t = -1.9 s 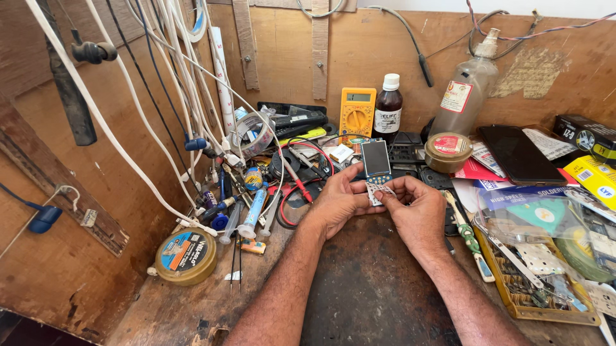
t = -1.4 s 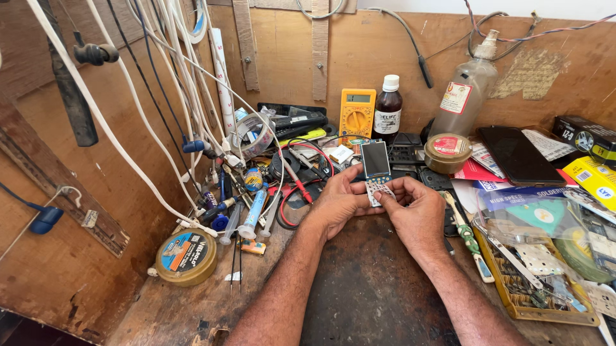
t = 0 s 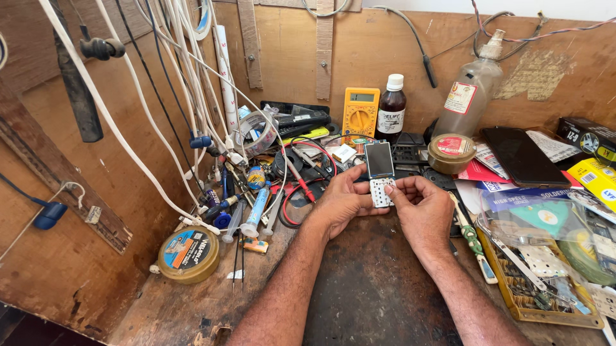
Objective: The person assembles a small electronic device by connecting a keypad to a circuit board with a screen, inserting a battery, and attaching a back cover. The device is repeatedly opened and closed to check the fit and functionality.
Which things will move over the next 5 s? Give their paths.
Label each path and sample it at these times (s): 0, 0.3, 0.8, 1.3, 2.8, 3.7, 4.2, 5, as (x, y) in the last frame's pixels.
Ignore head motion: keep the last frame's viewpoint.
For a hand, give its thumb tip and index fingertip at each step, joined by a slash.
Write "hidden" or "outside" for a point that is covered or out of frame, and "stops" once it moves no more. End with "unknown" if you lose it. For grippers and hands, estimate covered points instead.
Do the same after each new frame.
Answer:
phone circuit board with screen: (381, 175) (381, 175) (381, 175) (381, 176) (380, 176) (382, 175) (385, 175) (378, 162)
white keypad membrane: (383, 192) (382, 192) (383, 193) (383, 193) (382, 192) (384, 193) (387, 193) (383, 179)
left hand: (380, 198)/(381, 167) (379, 201)/(382, 168) (378, 202)/(380, 166) (380, 202)/(381, 166) (381, 191)/(380, 171) (380, 193)/(381, 171) (381, 192)/(384, 168) (378, 185)/(377, 165)

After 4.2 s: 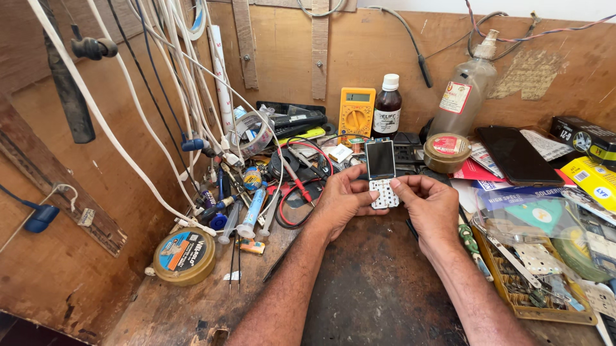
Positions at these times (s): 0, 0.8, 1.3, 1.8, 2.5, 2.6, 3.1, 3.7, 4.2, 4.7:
phone circuit board with screen: (382, 175) (375, 162) (379, 162) (381, 161) (379, 168) (384, 172) stops
white keypad membrane: (384, 193) (379, 179) (384, 178) (384, 177) (384, 186) (388, 190) stops
left hand: (378, 192)/(381, 168) (375, 185)/(374, 165) (379, 191)/(378, 164) (382, 186)/(380, 183) (375, 178)/(375, 178) (380, 182)/(379, 182) (381, 184)/(380, 183) (381, 184)/(381, 185) (384, 193)/(383, 182) (385, 192)/(384, 178)

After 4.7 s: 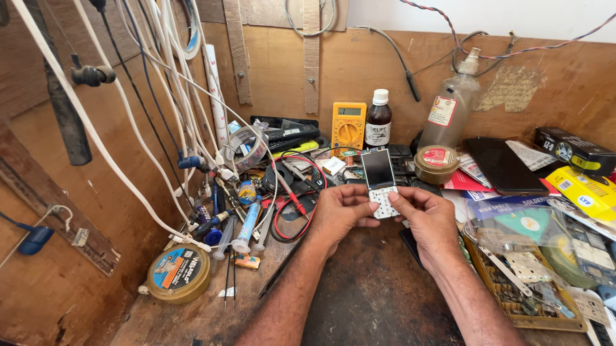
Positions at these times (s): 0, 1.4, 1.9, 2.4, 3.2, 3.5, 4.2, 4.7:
phone circuit board with screen: (381, 185) (331, 180) (370, 210) (373, 197) (337, 167) (359, 170) (362, 180) (354, 180)
white keypad membrane: (385, 202) (338, 200) (369, 232) (364, 210) hidden hidden hidden hidden
black phone battery: (411, 244) (411, 244) (411, 244) (411, 244) (411, 244) (411, 244) (418, 243) (400, 185)
left hand: (377, 204)/(377, 191) (338, 167)/(329, 167) (388, 203)/(364, 180) (385, 207)/(365, 166) (354, 170)/(319, 150) (371, 179)/(360, 163) (346, 170)/(364, 174) (337, 169)/(355, 170)
right hand: (392, 198)/(391, 193) (394, 197)/(395, 194) (395, 191)/(393, 196) (403, 189)/(401, 193) (385, 202)/(400, 217) (404, 225)/(442, 227) (411, 257)/(441, 244) (412, 186)/(405, 175)

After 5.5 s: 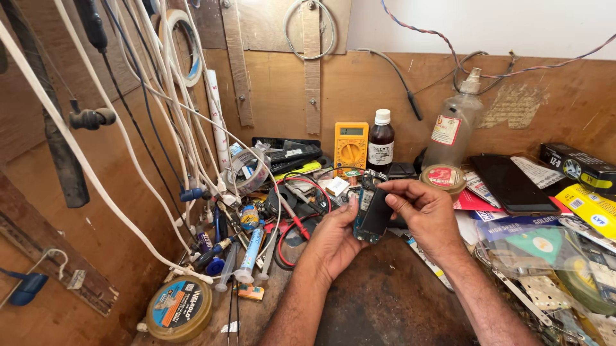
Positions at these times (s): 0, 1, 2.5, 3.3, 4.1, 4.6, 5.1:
phone circuit board with screen: (367, 208) (367, 211) (363, 220) (372, 212) (392, 206) (386, 213) (385, 214)
black phone battery: (377, 211) (374, 216) (369, 222) (376, 212) hidden hidden hidden
left hand: (353, 197)/(370, 198) (356, 201)/(371, 200) (355, 204)/(371, 205) (357, 198)/(373, 196) (373, 191)/(373, 177) (382, 205)/(389, 196) (381, 206)/(388, 197)
right hand: (388, 199)/(382, 186) (379, 206)/(376, 192) (369, 246)/(373, 206) (379, 224)/(383, 207) (421, 193)/(398, 189) (414, 195)/(393, 197) (412, 196)/(390, 198)

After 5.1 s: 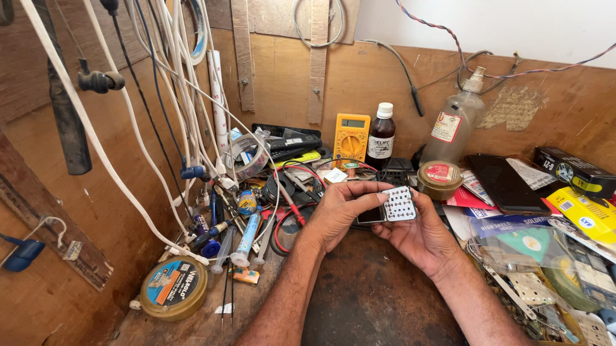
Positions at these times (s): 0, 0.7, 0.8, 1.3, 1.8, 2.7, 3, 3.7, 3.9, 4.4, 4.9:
phone circuit board with screen: (385, 207) (384, 208) (384, 208) (383, 207) (382, 208) (382, 209) (382, 209) (385, 205) (401, 198) (420, 191) (421, 191)
white keypad membrane: (399, 204) (397, 205) (397, 205) (397, 204) (396, 205) (396, 206) (396, 206) (401, 202) (419, 197) (440, 192) (442, 192)
left hand: (382, 198)/(390, 190) (381, 197)/(389, 191) (380, 197)/(388, 190) (379, 197)/(388, 191) (380, 197)/(388, 191) (379, 198)/(387, 191) (380, 198)/(388, 191) (375, 189)/(384, 178) (350, 169)/(364, 166) (359, 178)/(363, 175) (360, 182)/(362, 178)
right hand: (413, 190)/(390, 191) (411, 190)/(388, 192) (410, 191)/(387, 192) (409, 191)/(387, 192) (409, 191)/(388, 194) (408, 192)/(388, 194) (408, 191)/(388, 194) (416, 189)/(391, 189) (441, 187)/(406, 181) (465, 185)/(424, 174) (464, 184)/(425, 175)

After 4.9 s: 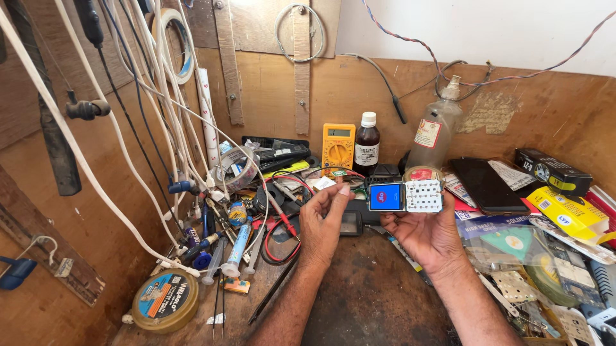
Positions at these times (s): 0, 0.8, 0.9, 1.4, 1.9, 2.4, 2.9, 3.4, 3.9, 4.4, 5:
phone circuit board with screen: (404, 196) (395, 201) stops
white keypad membrane: (424, 196) (413, 200) stops
left hand: (344, 190)/(347, 186) (379, 227)/(361, 180) (379, 227)/(364, 181) (373, 224)/(365, 187) (373, 223)/(366, 186) (373, 223)/(365, 186) (373, 223)/(365, 187) (374, 221)/(365, 187) (375, 223)/(366, 187) (375, 225)/(363, 177) (376, 223)/(357, 172)
right hand: (443, 187)/(408, 180) (436, 193)/(396, 182) (434, 191)/(396, 183) (432, 190)/(394, 183) (433, 191)/(394, 184) (431, 191)/(392, 185) (430, 192)/(392, 186) (433, 194)/(390, 186) (432, 192)/(393, 183) stops

